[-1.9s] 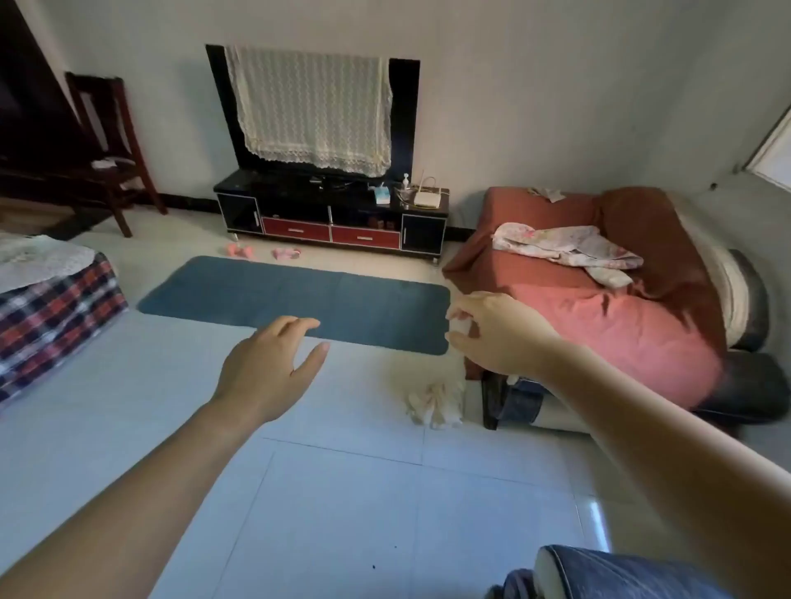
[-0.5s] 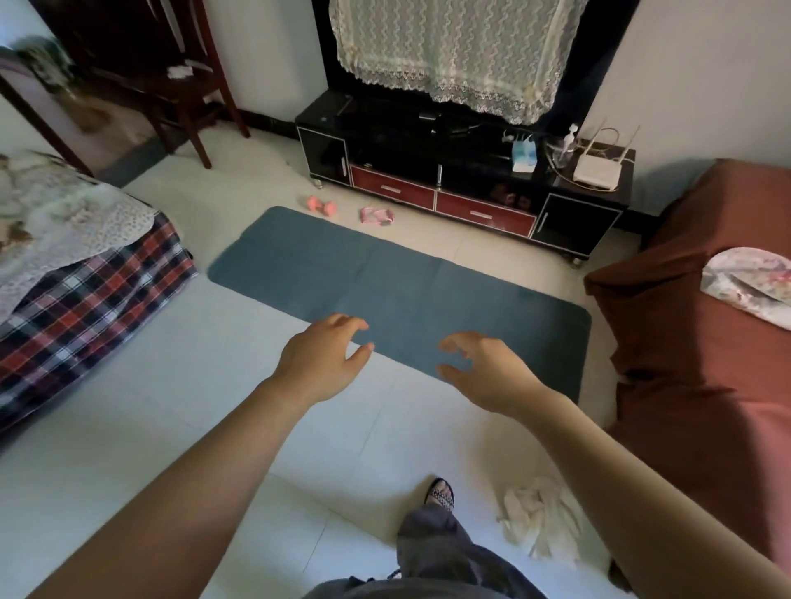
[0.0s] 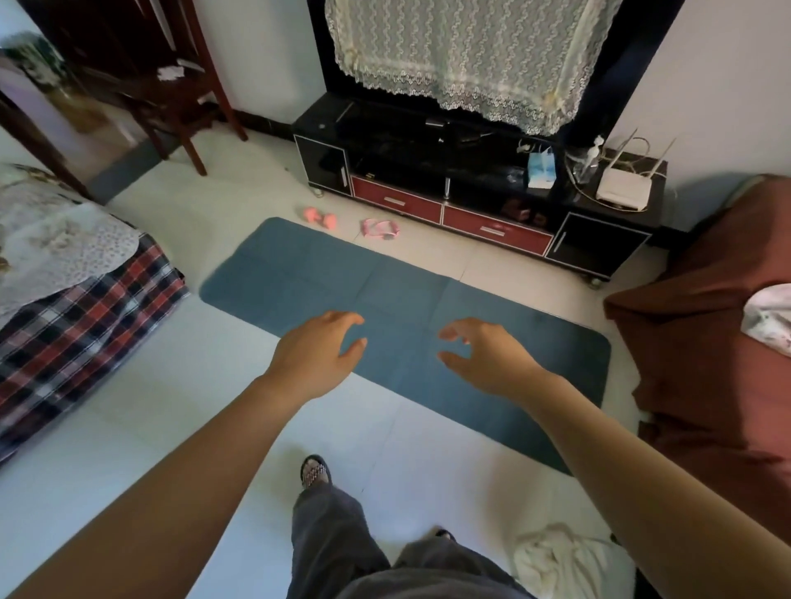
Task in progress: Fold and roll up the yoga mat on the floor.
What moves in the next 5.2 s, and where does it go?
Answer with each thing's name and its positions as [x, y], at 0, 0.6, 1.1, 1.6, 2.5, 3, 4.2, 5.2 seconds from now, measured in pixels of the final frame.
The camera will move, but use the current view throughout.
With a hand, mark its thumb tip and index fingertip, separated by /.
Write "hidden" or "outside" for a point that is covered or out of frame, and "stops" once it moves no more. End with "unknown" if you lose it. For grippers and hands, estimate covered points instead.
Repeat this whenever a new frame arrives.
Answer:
blue and green yoga mat: [402, 327] [402, 327] [402, 327] [402, 327] [402, 327] [426, 331] [426, 322] [425, 323]
left hand: [362, 334]/[360, 313] [377, 232]/[385, 227] [396, 314]/[402, 311] [404, 352]/[410, 342] [384, 388]/[394, 368] [378, 388]/[394, 369] [380, 340]/[380, 339] [379, 337]/[380, 335]
right hand: [438, 351]/[438, 333] [417, 261]/[424, 253] [415, 329]/[419, 321] [416, 365]/[423, 353] [400, 396]/[410, 380] [409, 404]/[413, 394] [427, 352]/[426, 351] [428, 355]/[428, 355]

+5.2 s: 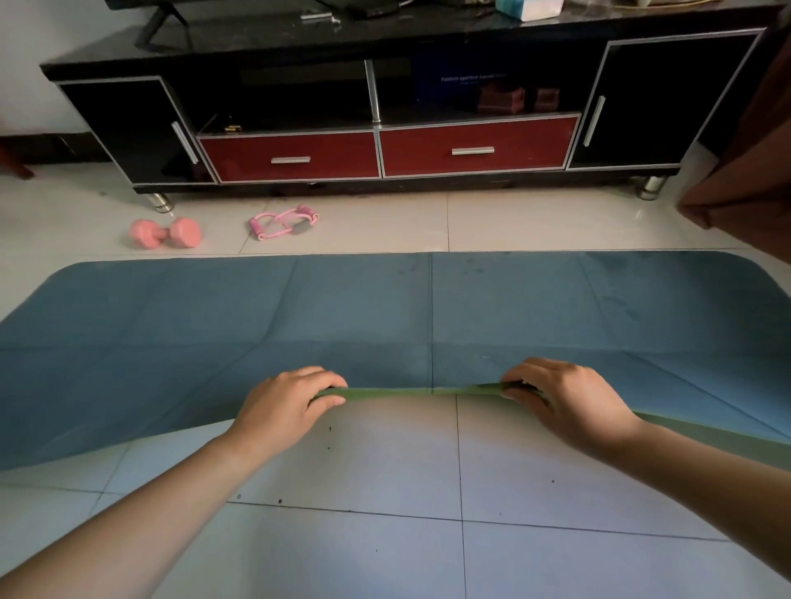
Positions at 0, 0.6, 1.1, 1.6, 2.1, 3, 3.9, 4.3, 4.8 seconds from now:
blue and green yoga mat: [430, 333] [430, 324] [440, 300] [423, 296] [421, 297] [431, 295] [432, 309] [432, 310] [437, 298]
left hand: [344, 393]/[343, 387] [350, 319]/[350, 308] [361, 271]/[365, 252] [394, 234]/[376, 227] [408, 252]/[403, 232] [377, 306]/[377, 280] [407, 323]/[406, 303] [407, 326]/[407, 302] [460, 324]/[462, 306]
right hand: [508, 390]/[506, 389] [497, 317]/[496, 311] [492, 258]/[496, 248] [470, 252]/[473, 229] [465, 246]/[473, 231] [459, 268]/[471, 258] [455, 304]/[464, 291] [457, 318]/[462, 292] [507, 323]/[510, 302]

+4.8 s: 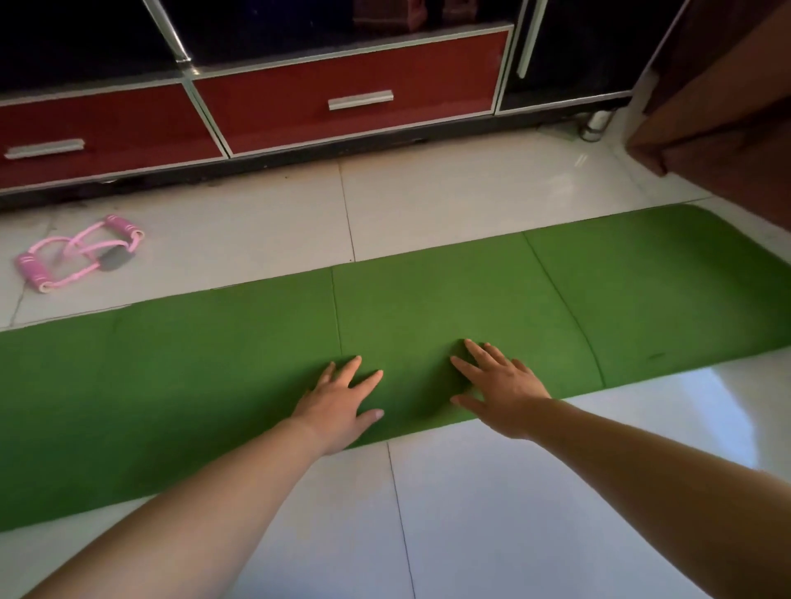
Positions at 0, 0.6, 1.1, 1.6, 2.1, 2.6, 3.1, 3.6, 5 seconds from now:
blue and green yoga mat: [346, 346] [428, 339] [454, 320] [465, 291] [510, 280] [570, 284] [613, 269] [751, 275] [468, 306]
left hand: [384, 408]/[383, 366] [575, 384]/[564, 341] [570, 373]/[555, 336] [592, 306]/[589, 275] [605, 311]/[598, 273] [697, 327]/[687, 290] [702, 322]/[688, 284] outside [496, 196]/[484, 168]
right hand: [451, 392]/[449, 348] [643, 366]/[648, 336] [652, 353]/[658, 326] [681, 318]/[680, 279] [758, 300]/[766, 268] [738, 296]/[768, 269] [790, 296]/outside outside [577, 296]/[564, 236]

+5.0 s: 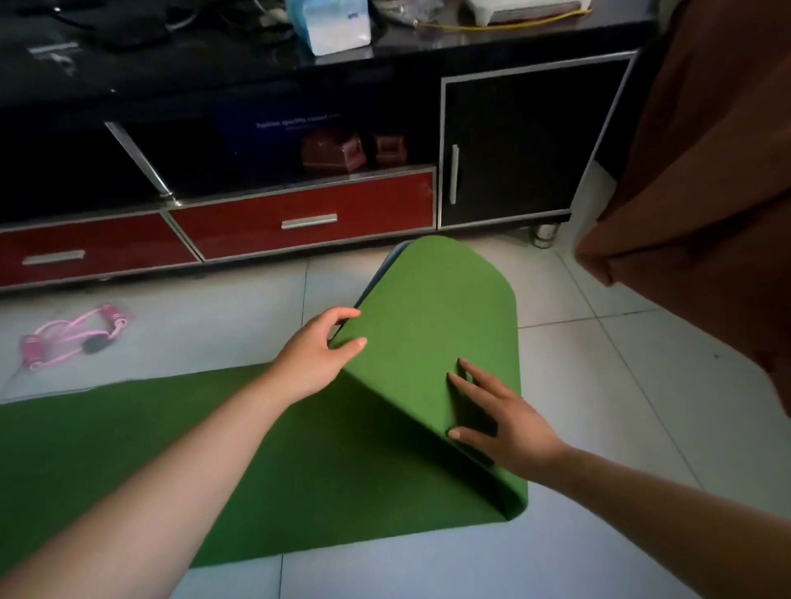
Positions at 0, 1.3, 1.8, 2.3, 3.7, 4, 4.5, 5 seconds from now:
blue and green yoga mat: [334, 438] [245, 450] [265, 448] [252, 458] [245, 462] [245, 465] [189, 455] outside
left hand: [367, 336]/[365, 307] [369, 478]/[368, 433] [376, 487]/[380, 444] [350, 515]/[358, 465] [343, 542]/[352, 474] [341, 540]/[353, 476] [292, 469]/[308, 413] [165, 375]/[201, 336]
right hand: [448, 432]/[447, 367] [412, 469]/[407, 418] [436, 469]/[432, 421] [434, 459]/[433, 407] [434, 495]/[455, 425] [425, 486]/[461, 418] [361, 470]/[411, 372] [260, 387]/[272, 332]

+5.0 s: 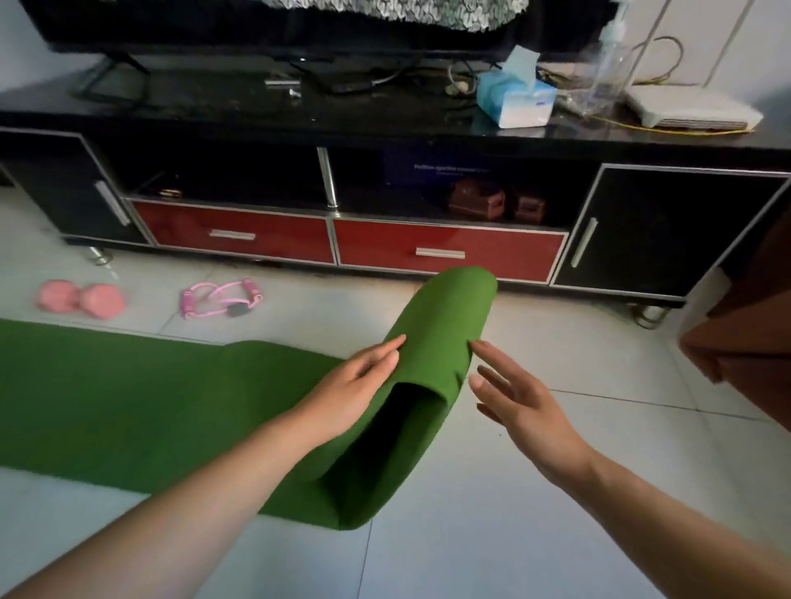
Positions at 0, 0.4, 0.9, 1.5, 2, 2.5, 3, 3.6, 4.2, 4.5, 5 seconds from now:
blue and green yoga mat: [253, 401] [175, 394] [53, 393] [137, 407] [173, 407] [174, 401] [186, 393] [189, 393] [163, 393] [103, 402] [35, 404]
left hand: [400, 352]/[411, 330] [333, 371]/[320, 316] [155, 371]/[145, 336] [82, 451]/[72, 437] [159, 455]/[162, 432] [163, 454]/[162, 426] [294, 435]/[257, 413] [300, 434]/[262, 409] [286, 444]/[247, 406] [156, 482]/[149, 423] [73, 473]/[63, 412]
right hand: [468, 381]/[466, 342] [353, 378]/[357, 312] [193, 370]/[202, 297] [188, 438]/[174, 393] [210, 445]/[202, 411] [244, 412]/[241, 395] [337, 434]/[303, 395] [338, 421]/[297, 391] [286, 403]/[271, 387] [192, 425]/[180, 400] [148, 430]/[113, 390]

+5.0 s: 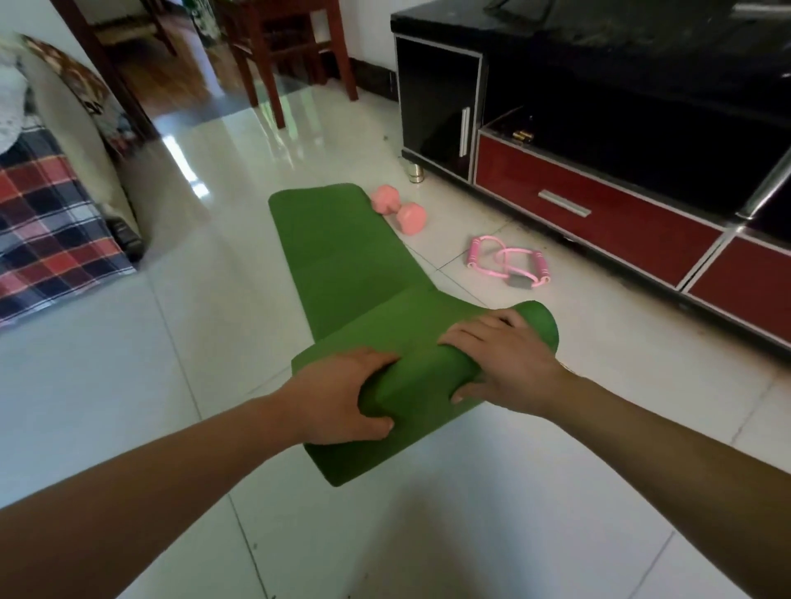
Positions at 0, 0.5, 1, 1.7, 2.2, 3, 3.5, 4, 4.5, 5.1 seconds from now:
blue and green yoga mat: [389, 327] [315, 238] [305, 212] [330, 210] [324, 242] [322, 243] [324, 244] [314, 239] [320, 239] [326, 234]
left hand: [402, 418]/[405, 348] [320, 299]/[318, 238] [294, 216]/[293, 176] [288, 187]/[287, 164] [302, 239]/[313, 239] [298, 257]/[314, 246] [296, 266]/[313, 254] [281, 263]/[270, 246] [294, 270]/[265, 250] [295, 252]/[279, 237]
right hand: [453, 403]/[439, 343] [378, 292]/[368, 225] [347, 219]/[343, 169] [325, 186]/[325, 159] [329, 239]/[338, 235] [342, 256]/[349, 261] [348, 303]/[345, 267] [333, 276]/[337, 245] [335, 270]/[343, 245] [351, 298]/[340, 250]

